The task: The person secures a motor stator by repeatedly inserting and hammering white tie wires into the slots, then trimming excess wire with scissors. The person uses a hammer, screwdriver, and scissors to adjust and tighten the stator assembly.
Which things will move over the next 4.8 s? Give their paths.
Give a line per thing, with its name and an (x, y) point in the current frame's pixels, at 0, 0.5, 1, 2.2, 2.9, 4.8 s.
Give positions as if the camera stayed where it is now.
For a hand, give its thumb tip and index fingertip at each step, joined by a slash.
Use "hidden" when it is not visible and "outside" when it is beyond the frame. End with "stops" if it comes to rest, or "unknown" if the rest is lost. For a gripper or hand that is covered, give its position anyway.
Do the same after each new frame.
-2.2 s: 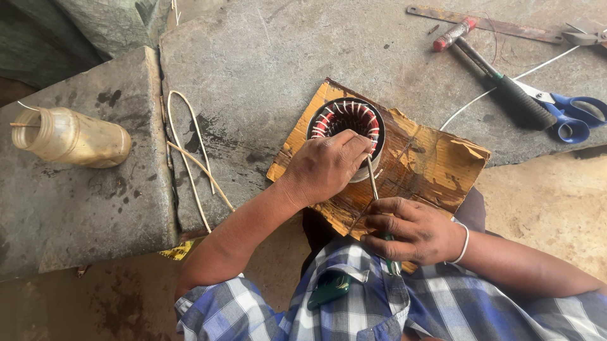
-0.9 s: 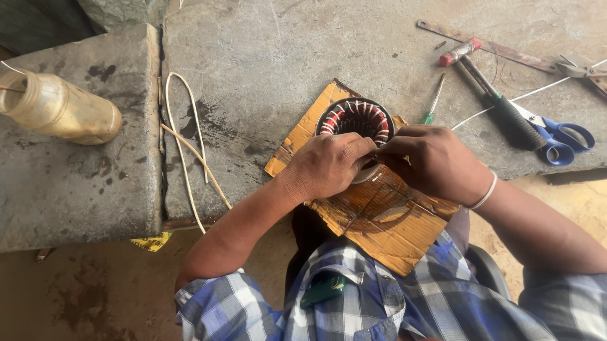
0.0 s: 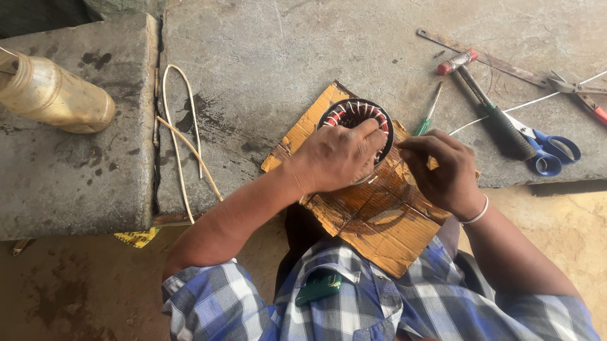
white tie wire: (385, 152) (374, 158) (375, 156) (315, 199) (385, 190) hidden
left hand: (374, 151)/(373, 138) (363, 154)/(369, 145) (374, 157)/(373, 152) (359, 134)/(371, 140) (436, 266)/(441, 262) (323, 136)/(334, 120)
right hand: (400, 154)/(400, 146) (385, 164)/(387, 157) (375, 167)/(383, 154) (382, 166)/(391, 164) (453, 175)/(430, 178) unknown

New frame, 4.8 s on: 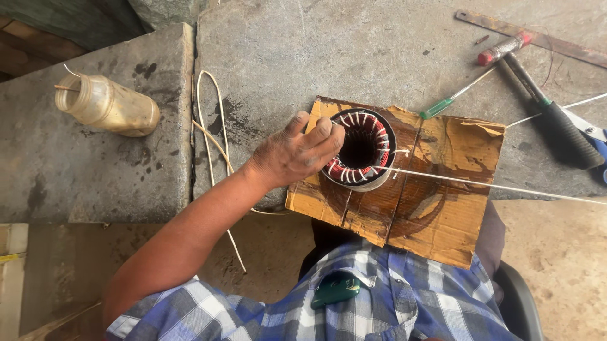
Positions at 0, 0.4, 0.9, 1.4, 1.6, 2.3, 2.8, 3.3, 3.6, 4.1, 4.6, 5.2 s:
motor stator: (358, 148) (358, 149) (367, 147) (383, 154) (383, 154) (383, 154) (383, 154) (383, 154) (383, 154) (383, 154) (381, 154) (376, 155)
white tie wire: hidden hidden hidden (535, 186) (479, 194) (415, 182) (410, 182) (402, 192) (413, 194) (430, 189) (404, 181) (400, 178)
left hand: (326, 149)/(337, 132) (328, 155)/(351, 137) (383, 188)/(348, 121) (346, 193)/(339, 165) (425, 278)/(434, 240) (368, 210)/(356, 200) (347, 197)/(343, 181) (337, 193)/(335, 182) (333, 191)/(331, 181) (339, 166)/(336, 155) (354, 148)/(355, 137) (347, 142)/(351, 123)

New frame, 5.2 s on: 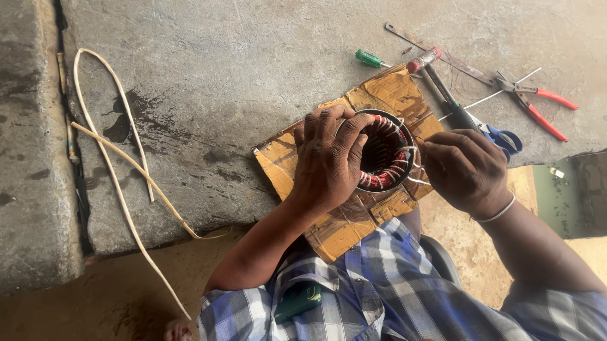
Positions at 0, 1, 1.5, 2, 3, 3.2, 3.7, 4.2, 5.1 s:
motor stator: (374, 151) (378, 151) (387, 154) (363, 160) stops
white tie wire: (417, 170) (434, 171) (433, 178) (263, 154) (383, 144) (365, 157) (372, 161) (370, 161) (373, 154)
left hand: (364, 138)/(372, 117) (375, 147)/(375, 133) (380, 142)/(379, 135) (91, 255)/(57, 251) (365, 146)/(358, 158) (334, 159)/(337, 169) (351, 176)/(359, 178) (322, 158)/(331, 166) (381, 103)/(377, 118)
right hand: (419, 149)/(426, 147) (415, 129)/(427, 135) (412, 131)/(419, 127) (407, 122)/(408, 115) (398, 148)/(397, 139) (399, 146)/(402, 138) (394, 132)/(386, 122) (438, 135)/(423, 146) (423, 156)/(410, 162)

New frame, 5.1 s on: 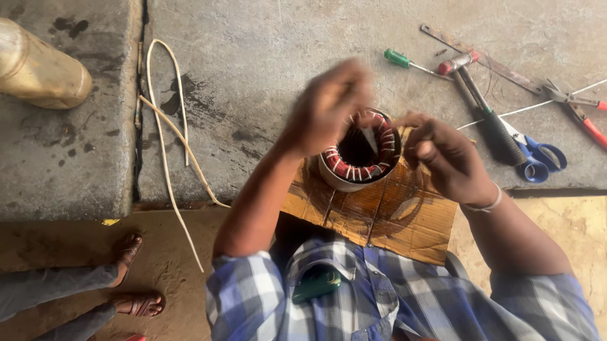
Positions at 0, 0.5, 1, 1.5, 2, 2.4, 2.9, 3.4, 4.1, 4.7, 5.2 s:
red-tipped hammer: (485, 107) (485, 107) (485, 107) (485, 107) (491, 108) (446, 169) (451, 170) (429, 130) (379, 134) stops
white tie wire: (370, 134) (373, 106) (376, 82) (351, 92) (334, 82) (328, 85) (327, 89) (396, 159) stops
right hand: (424, 143)/(413, 151) (411, 133)/(407, 137) unknown

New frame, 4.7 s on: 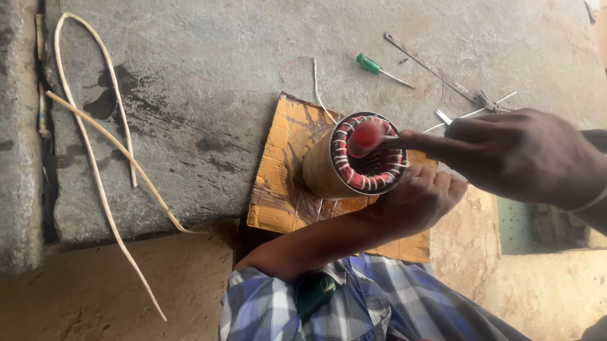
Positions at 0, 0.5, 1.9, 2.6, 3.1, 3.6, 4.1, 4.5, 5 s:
red-tipped hammer: (410, 142) (407, 142) (434, 129) (418, 135) stops
motor stator: (360, 155) (360, 155) (360, 155) (374, 158) (355, 154) (363, 156) (366, 158) (371, 157) (374, 160)
white tie wire: (400, 166) (400, 165) (404, 168) (476, 163) (433, 161) (430, 153) (409, 165) (428, 185) (420, 169)
left hand: (445, 191)/(444, 179) (441, 191)/(444, 179) (447, 204)/(451, 194) (451, 158)/(448, 156) (408, 134)/(406, 146) (414, 141)/(412, 151) (417, 144)/(414, 149) (454, 165)/(459, 168) (411, 173)/(413, 154)
right hand: (453, 159)/(400, 145) (448, 158)/(398, 141) (470, 155)/(467, 137) (515, 166)/(479, 174) (495, 151)/(481, 170) (426, 173)/(438, 154) (417, 173)/(410, 166) (417, 165)/(404, 163) (412, 161)/(401, 164)

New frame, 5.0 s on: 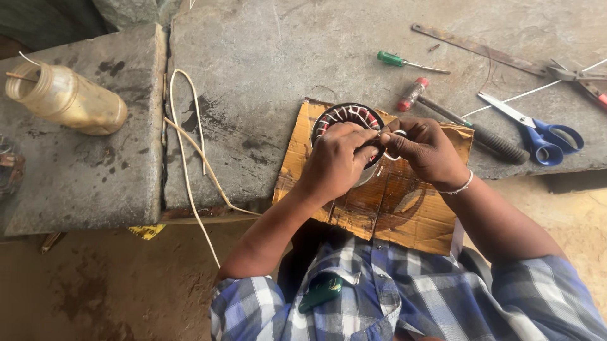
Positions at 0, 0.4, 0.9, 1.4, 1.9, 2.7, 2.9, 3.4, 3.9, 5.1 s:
motor stator: (349, 142) (348, 143) (350, 143) (354, 143) (356, 144) (351, 144) (351, 144) (356, 143) (353, 142) (335, 144)
white tie wire: (392, 147) (391, 144) (386, 140) (377, 146) (381, 140) (391, 147) (390, 146) (371, 147) (391, 146) (371, 127)
left hand: (375, 150)/(375, 132) (380, 147)/(376, 137) (378, 147)/(372, 142) (368, 148)/(363, 145) (367, 126)/(369, 117) (376, 156)/(377, 143) (379, 157)/(373, 146) (354, 153)/(351, 149) (362, 120)/(367, 127) (331, 141)/(330, 144)
right hand: (386, 140)/(382, 144) (385, 143)/(384, 143) (386, 142)/(389, 137) (380, 149)/(383, 144) (387, 143)/(385, 146) (389, 149)/(389, 143) (389, 149)/(388, 144) (385, 148)/(388, 142) (388, 154)/(388, 146) (390, 164)/(371, 150)

